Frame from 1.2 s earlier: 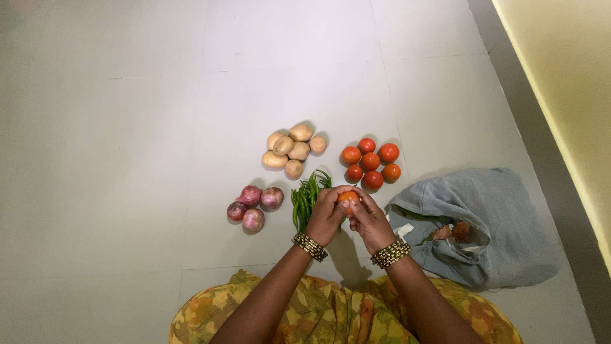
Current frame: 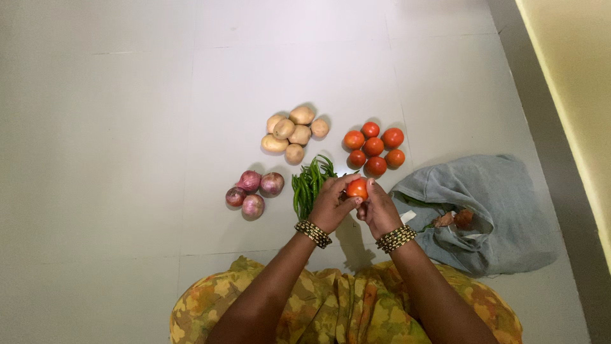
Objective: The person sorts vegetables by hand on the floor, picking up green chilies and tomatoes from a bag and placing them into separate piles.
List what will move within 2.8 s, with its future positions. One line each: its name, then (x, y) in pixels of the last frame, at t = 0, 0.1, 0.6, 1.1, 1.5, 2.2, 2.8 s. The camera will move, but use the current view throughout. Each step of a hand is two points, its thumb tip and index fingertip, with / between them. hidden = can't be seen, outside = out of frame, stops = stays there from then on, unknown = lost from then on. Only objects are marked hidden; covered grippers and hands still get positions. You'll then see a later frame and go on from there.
left hand: (359, 200)/(356, 176) (358, 196)/(355, 175) (346, 184)/(351, 178) (359, 202)/(360, 177) (356, 194)/(355, 175) (345, 184)/(349, 176) (354, 198)/(354, 179)
right hand: (373, 180)/(357, 186) (368, 182)/(354, 184) (354, 191)/(353, 174) (382, 176)/(359, 188) (372, 181)/(355, 182) (349, 198)/(352, 175) (376, 178)/(357, 180)

